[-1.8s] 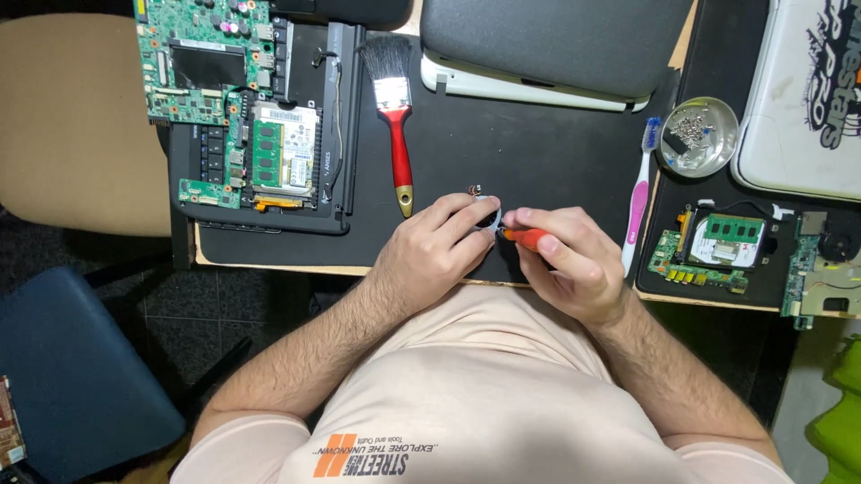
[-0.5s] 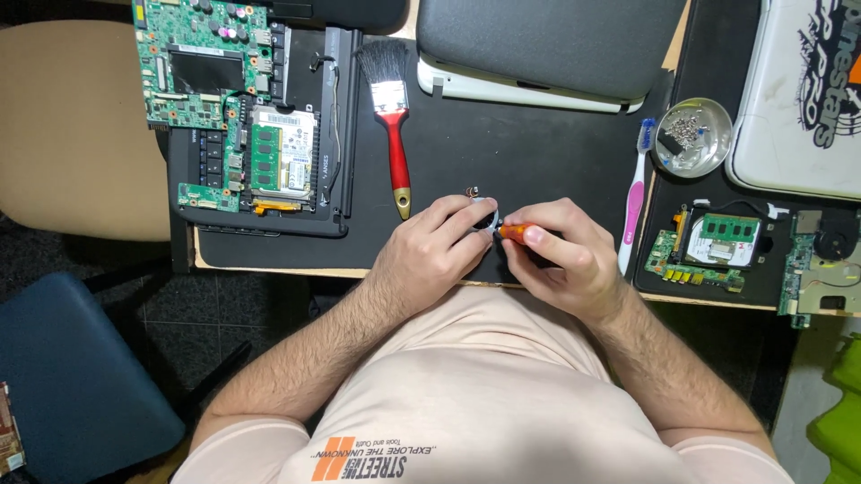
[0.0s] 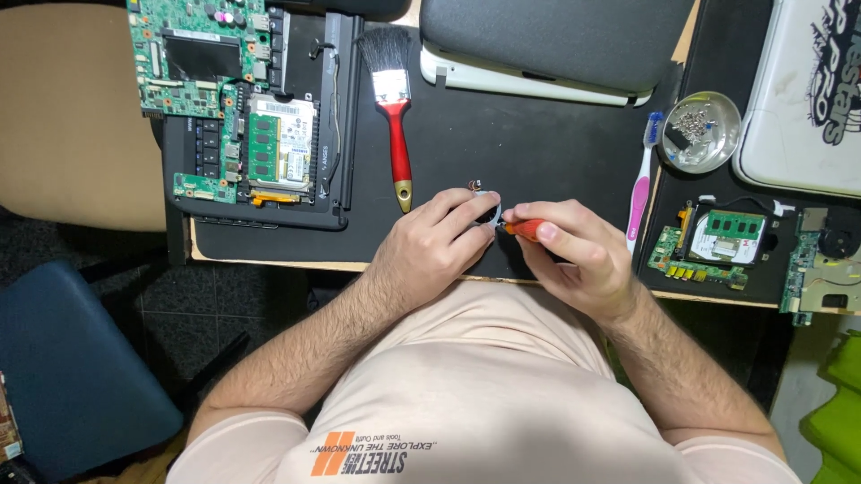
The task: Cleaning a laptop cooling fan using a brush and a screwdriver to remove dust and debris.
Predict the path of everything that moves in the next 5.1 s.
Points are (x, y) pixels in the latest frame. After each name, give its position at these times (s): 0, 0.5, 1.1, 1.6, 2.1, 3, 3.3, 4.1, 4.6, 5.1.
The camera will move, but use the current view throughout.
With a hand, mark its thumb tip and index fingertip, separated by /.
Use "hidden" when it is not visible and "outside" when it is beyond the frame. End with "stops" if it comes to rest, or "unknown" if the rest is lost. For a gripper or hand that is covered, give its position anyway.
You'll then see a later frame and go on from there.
orange-handled screwdriver: (526, 229) (522, 233) (506, 229) (507, 227) hidden hidden hidden hidden hidden hidden
right hand: (512, 232)/(529, 224) (512, 240)/(532, 234) (511, 229)/(507, 217) (496, 235)/(512, 213) (497, 229)/(519, 226) (540, 222)/(511, 225) (518, 224)/(508, 235) (536, 231)/(534, 248) (522, 234)/(510, 220) (515, 232)/(513, 231)

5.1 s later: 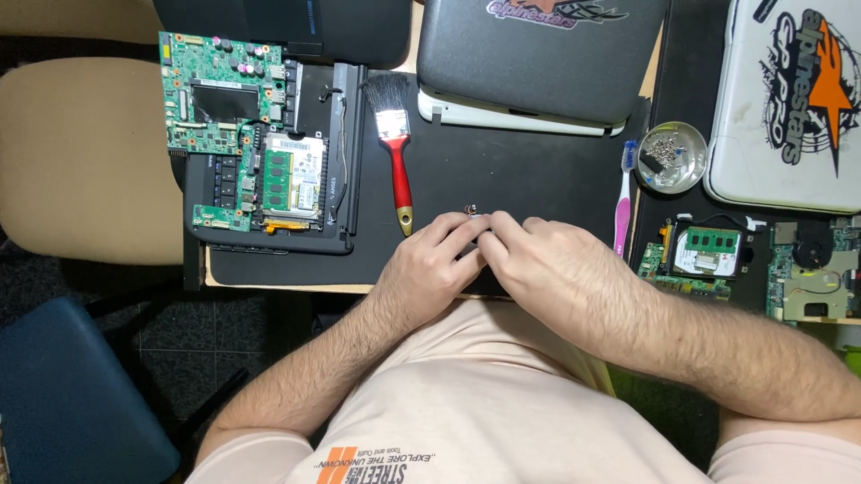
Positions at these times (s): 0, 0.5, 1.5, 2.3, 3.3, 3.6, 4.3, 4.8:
left hand: (486, 250)/(486, 248) (486, 250)/(485, 248) (485, 248)/(478, 249) (475, 240)/(468, 253) stops
right hand: (509, 249)/(507, 249) (510, 252)/(500, 247) (507, 247)/(517, 243) (530, 247)/(528, 268) (529, 244)/(515, 250) (528, 243)/(527, 259) (531, 239)/(525, 259) (512, 242)/(520, 245)

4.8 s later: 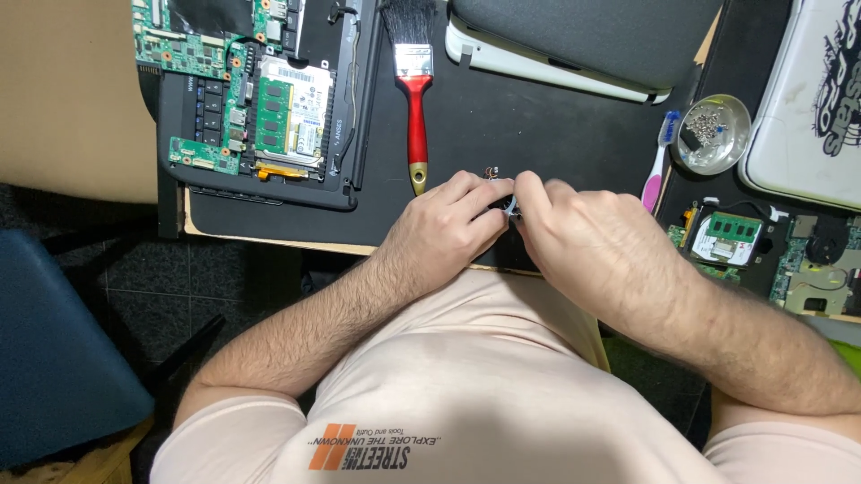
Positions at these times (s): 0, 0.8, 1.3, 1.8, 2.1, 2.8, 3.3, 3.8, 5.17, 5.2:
orange-handled screwdriver: hidden (552, 221) (542, 222) (535, 230) (549, 222) (600, 136) (586, 132) (586, 160) (577, 163) (578, 163)
left hand: (496, 208)/(485, 223) (509, 213)/(493, 219) (508, 213)/(493, 217) (508, 214)/(493, 218) (508, 214)/(493, 219) (513, 219)/(518, 214) (516, 219)/(520, 211) stops
right hand: (538, 212)/(547, 216) (529, 225)/(568, 222) (525, 222)/(553, 226) (516, 226)/(538, 232) (527, 221)/(569, 220) (577, 129)/(599, 123) (561, 127)/(586, 120) (574, 159)/(619, 120) (551, 170)/(595, 131) (551, 170)/(595, 131)

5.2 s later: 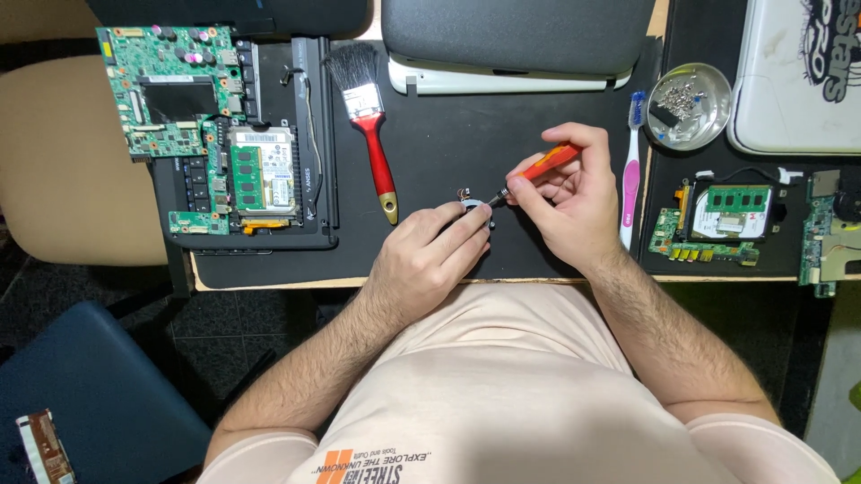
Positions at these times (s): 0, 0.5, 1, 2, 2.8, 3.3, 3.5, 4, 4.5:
orange-handled screwdriver: (538, 168) (552, 167) (546, 179) (528, 197) (497, 202) (503, 199) (496, 204) (505, 204) (507, 204)
right hand: (515, 179)/(548, 134) (526, 176)/(566, 129) (527, 186)/(577, 136) (514, 204)/(554, 157) (495, 203)/(494, 192) (498, 197)/(502, 185) (491, 204)/(489, 190) (492, 204)/(508, 194) (498, 205)/(514, 191)

